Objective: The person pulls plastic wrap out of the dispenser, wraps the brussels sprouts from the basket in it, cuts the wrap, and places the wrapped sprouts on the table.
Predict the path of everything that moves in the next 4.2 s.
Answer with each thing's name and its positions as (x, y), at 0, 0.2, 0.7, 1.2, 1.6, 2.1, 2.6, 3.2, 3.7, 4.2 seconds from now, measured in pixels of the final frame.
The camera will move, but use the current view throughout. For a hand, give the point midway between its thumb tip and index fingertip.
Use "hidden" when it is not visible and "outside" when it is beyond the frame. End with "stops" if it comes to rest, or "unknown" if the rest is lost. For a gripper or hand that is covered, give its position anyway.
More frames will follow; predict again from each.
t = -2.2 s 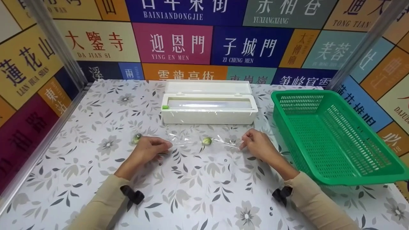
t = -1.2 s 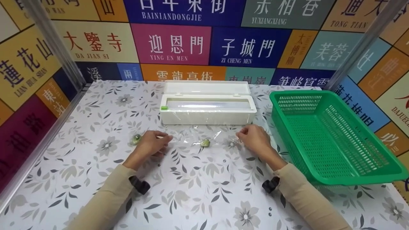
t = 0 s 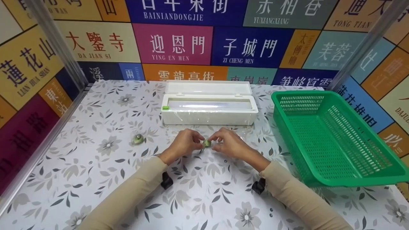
brussels sprout: (207, 144) (207, 142) (207, 139) (207, 137) (205, 134) (206, 131) stops
sheet of clear plastic wrap: (207, 135) (206, 135) (207, 132) (208, 131) (206, 129) stops
left hand: (208, 141) (209, 140) (209, 137) (208, 135) (207, 132) (207, 129) (208, 126) (208, 123) (207, 122) (202, 121)
right hand: (215, 142) (213, 141) (212, 139) (211, 135) (211, 133) (211, 130) (211, 127) (212, 124) stops

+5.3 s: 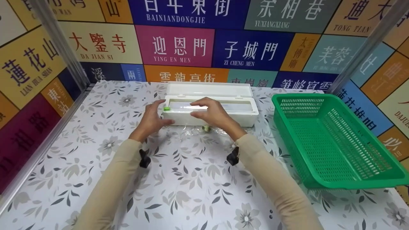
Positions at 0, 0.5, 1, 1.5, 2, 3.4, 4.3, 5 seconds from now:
sheet of clear plastic wrap: (201, 130) (201, 130) (201, 130) (201, 130) (201, 130) (201, 130) (201, 130) (213, 126)
green slide cutter: (167, 109) (167, 109) (166, 109) (167, 108) (176, 109) (254, 111) stops
left hand: (173, 108) (179, 107) (177, 106) (178, 106) (177, 106) (178, 107) (168, 110) (179, 115)
right hand: (195, 107) (181, 103) (172, 105) (172, 105) (181, 105) (259, 108) (259, 113) (251, 115)

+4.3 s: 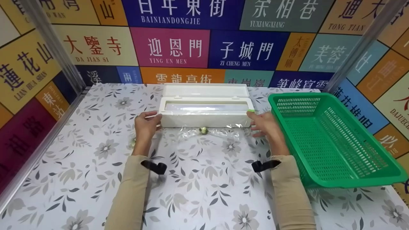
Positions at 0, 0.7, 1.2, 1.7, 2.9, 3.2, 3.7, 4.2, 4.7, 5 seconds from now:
left hand: (165, 111) (176, 116) (176, 117) (179, 122) (175, 133) (178, 124) (199, 122) (206, 126) stops
right hand: (256, 114) (248, 115) (249, 115) (249, 120) (250, 130) (250, 121) (229, 118) (214, 124) (209, 129) (210, 129)

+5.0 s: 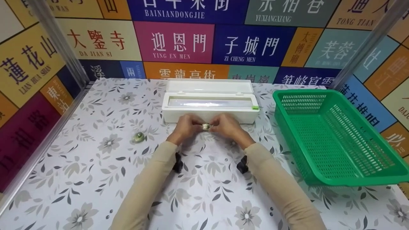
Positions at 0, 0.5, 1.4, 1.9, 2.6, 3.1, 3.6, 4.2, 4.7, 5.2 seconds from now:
brussels sprout: (206, 127) (206, 129) (210, 129) (210, 129) (208, 127) (210, 129) (209, 131) (210, 133) (210, 135) (209, 137)
left hand: (208, 124) (208, 129) (210, 133) (213, 126) (211, 126) (213, 127) (213, 128) stops

